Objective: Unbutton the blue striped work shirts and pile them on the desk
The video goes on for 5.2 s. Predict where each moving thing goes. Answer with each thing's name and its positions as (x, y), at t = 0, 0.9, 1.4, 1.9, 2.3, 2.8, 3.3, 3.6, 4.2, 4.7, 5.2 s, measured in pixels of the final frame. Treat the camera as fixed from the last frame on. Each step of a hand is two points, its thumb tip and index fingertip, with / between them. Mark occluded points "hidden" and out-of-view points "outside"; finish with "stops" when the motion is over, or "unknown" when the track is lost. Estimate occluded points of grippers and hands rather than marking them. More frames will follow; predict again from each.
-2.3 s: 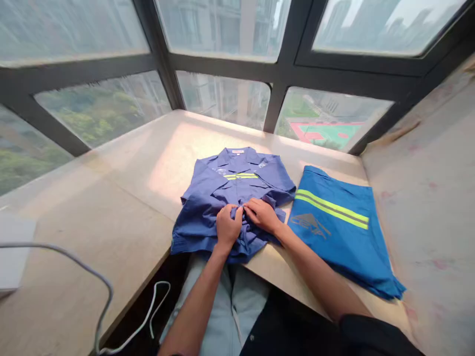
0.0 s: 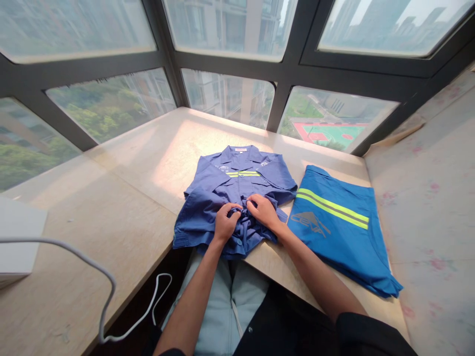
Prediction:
purple-blue work shirt with yellow stripes: (236, 199) (233, 204) (233, 203) (232, 203) (233, 202) (232, 202) (233, 202) (233, 202) (231, 203) (234, 207) (233, 208)
left hand: (238, 212)/(241, 210) (238, 209)/(239, 208) (237, 207)/(239, 208) (237, 206)/(239, 208) (237, 206)/(239, 209) (236, 206)/(238, 207) (243, 211)/(243, 205) (239, 209)/(242, 207) (240, 206)/(232, 201) (235, 207)/(235, 208) (239, 206)/(237, 209)
right hand: (248, 202)/(247, 204) (254, 195)/(252, 195) (243, 214)/(241, 210) (244, 204)/(245, 204) (243, 204)/(245, 205) (244, 206)/(246, 207) (247, 205)/(245, 208) (246, 203)/(243, 204) (263, 185)/(263, 188) (242, 219)/(240, 202) (244, 202)/(243, 204)

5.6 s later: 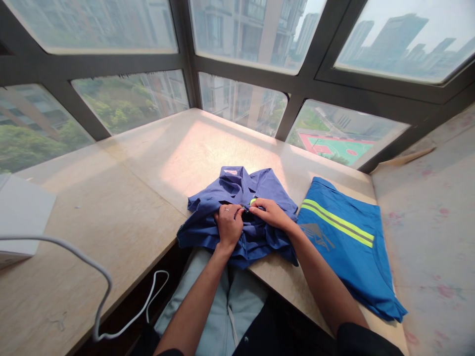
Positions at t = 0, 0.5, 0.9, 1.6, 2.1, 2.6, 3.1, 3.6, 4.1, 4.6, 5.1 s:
purple-blue work shirt with yellow stripes: (238, 213) (238, 213) (239, 213) (245, 207) (199, 190) (179, 36) (205, 154) (201, 156) (189, 149) stops
left hand: (241, 210)/(242, 210) (242, 211)/(246, 209) (234, 207)/(237, 206) (225, 215)/(228, 202) (155, 147)/(153, 150) outside (195, 167)/(194, 157) (207, 182)/(202, 169) (192, 169)/(189, 157) (257, 191)/(259, 187) (255, 188)/(257, 188)
right hand: (251, 208)/(252, 213) (249, 207)/(250, 210) (254, 204)/(254, 206) (317, 179)/(313, 182) (312, 177)/(306, 171) (301, 179)/(295, 174) (291, 182)/(288, 179) (263, 195)/(261, 194) (232, 225)/(229, 226) (256, 250)/(249, 245) (348, 267)/(360, 262)

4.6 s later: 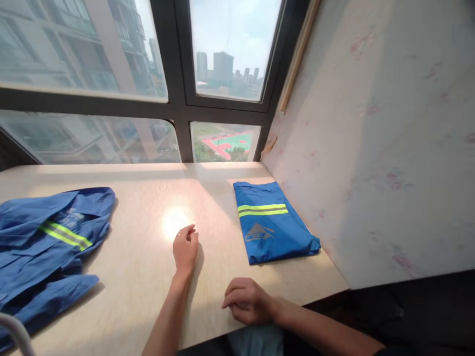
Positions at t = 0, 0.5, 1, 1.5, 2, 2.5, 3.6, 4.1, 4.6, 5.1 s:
bright blue work shirt with yellow stripes: (270, 222) (270, 222) (270, 222) (270, 222) (268, 226) (288, 224) (257, 235) (254, 239) (245, 235) (246, 184)
left hand: (196, 235)/(196, 228) (193, 235)/(194, 230) (194, 233)/(194, 232) (204, 249)/(204, 246) (229, 263)/(232, 259) (235, 256)/(241, 250) (249, 288)/(249, 294) (272, 301)/(259, 278) (241, 276)/(235, 268) (213, 227)/(227, 226)
right hand: (232, 308)/(222, 313) (290, 240)/(292, 229) (289, 241)/(288, 234) (290, 241)/(286, 236) (289, 238)/(290, 236) (238, 236)/(231, 227) (253, 253)/(253, 239) (252, 231)/(250, 218) (243, 198)/(235, 193) (245, 237)/(238, 234)

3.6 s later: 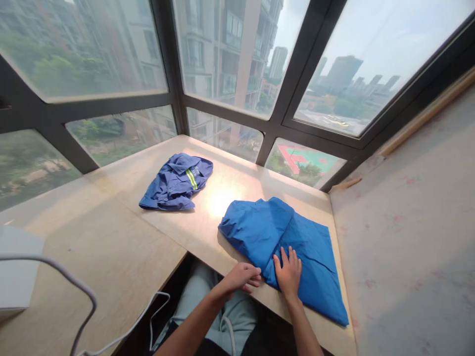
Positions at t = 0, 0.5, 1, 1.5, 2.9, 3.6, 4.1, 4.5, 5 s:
bright blue work shirt with yellow stripes: (286, 247) (281, 247) (275, 241) (298, 203) (280, 235) stops
left hand: (263, 267)/(260, 274) (273, 290)/(271, 272) (259, 262)/(257, 255) (257, 218)/(266, 224) (237, 247)/(236, 242) (258, 288)/(260, 274) (257, 284)/(260, 275) (261, 278)/(258, 279) (259, 279)/(256, 282)
right hand: (275, 257)/(281, 249) (283, 241)/(287, 231) (290, 213)/(285, 206) (276, 237)/(273, 231) (268, 281)/(273, 258) (269, 284)/(265, 284) (259, 288)/(258, 280) (263, 285)/(260, 278) (268, 279)/(267, 280)

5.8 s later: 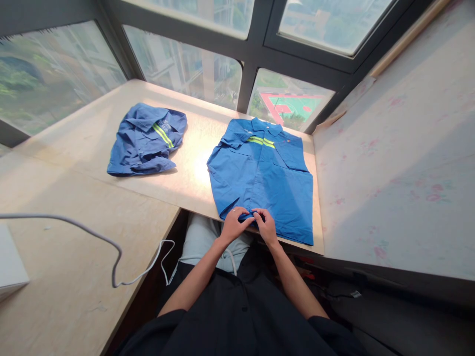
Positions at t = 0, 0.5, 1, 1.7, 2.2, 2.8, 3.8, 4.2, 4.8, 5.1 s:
left hand: (252, 218)/(250, 215) (246, 218)/(249, 217) (253, 216)/(250, 223) (249, 217)/(247, 222) (242, 215)/(242, 220) (229, 208)/(222, 216) (250, 199)/(252, 200) stops
right hand: (256, 213)/(254, 213) (255, 211)/(254, 213) (256, 211)/(253, 212) (258, 213)/(257, 214) (278, 206)/(272, 209) (287, 207)/(290, 205) (258, 198)/(254, 198) (259, 197)/(255, 198) (256, 198)/(253, 195) (257, 198)/(250, 195)

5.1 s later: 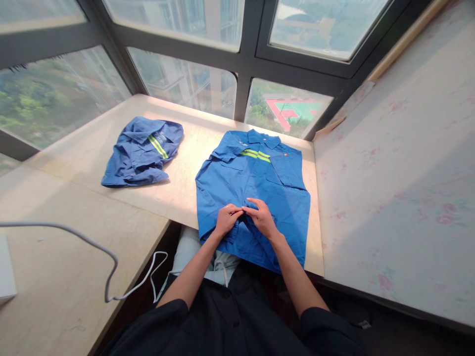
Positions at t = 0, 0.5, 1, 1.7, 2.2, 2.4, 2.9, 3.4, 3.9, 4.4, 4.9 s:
left hand: (243, 211)/(244, 212) (242, 211)/(244, 211) (233, 206)/(234, 207) (222, 207)/(223, 210) (241, 200)/(244, 206) (247, 205)/(246, 199) (245, 203)/(247, 202) stops
right hand: (249, 211)/(242, 208) (245, 213)/(244, 208) (255, 210)/(252, 209) (276, 208)/(273, 207) (247, 209)/(245, 203) (250, 207)/(248, 202) (252, 203)/(249, 203) (254, 200)/(252, 201) (254, 199)/(251, 199) (247, 204)/(246, 198) (250, 203)/(247, 200)

